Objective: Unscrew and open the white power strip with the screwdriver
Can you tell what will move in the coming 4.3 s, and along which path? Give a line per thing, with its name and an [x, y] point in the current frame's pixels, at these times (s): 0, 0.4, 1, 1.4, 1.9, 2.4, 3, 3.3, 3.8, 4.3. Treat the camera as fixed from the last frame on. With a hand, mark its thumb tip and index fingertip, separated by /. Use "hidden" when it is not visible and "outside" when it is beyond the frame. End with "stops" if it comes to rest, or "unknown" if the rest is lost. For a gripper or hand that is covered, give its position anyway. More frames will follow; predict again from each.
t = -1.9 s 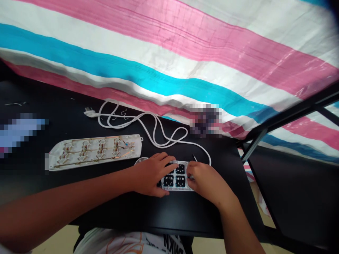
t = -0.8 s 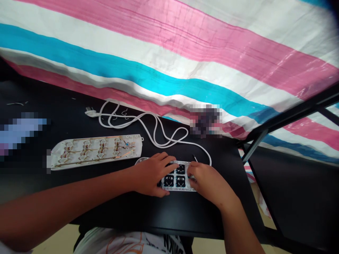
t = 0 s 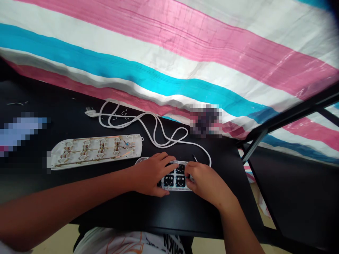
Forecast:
right hand: [191, 178]/[188, 181] [191, 175]/[189, 178] [191, 171]/[190, 176] [192, 171]/[192, 178] [190, 176]/[188, 176] [188, 176]/[189, 179] [189, 175]/[188, 177] [188, 173]/[188, 175] [188, 173]/[186, 175] [188, 173]/[186, 173]

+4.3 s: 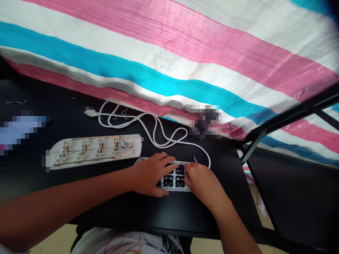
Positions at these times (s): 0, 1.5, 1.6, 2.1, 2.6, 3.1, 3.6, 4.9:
right hand: [187, 173]/[186, 173] [191, 179]/[188, 175] [191, 179]/[188, 175] [192, 176]/[189, 179] stops

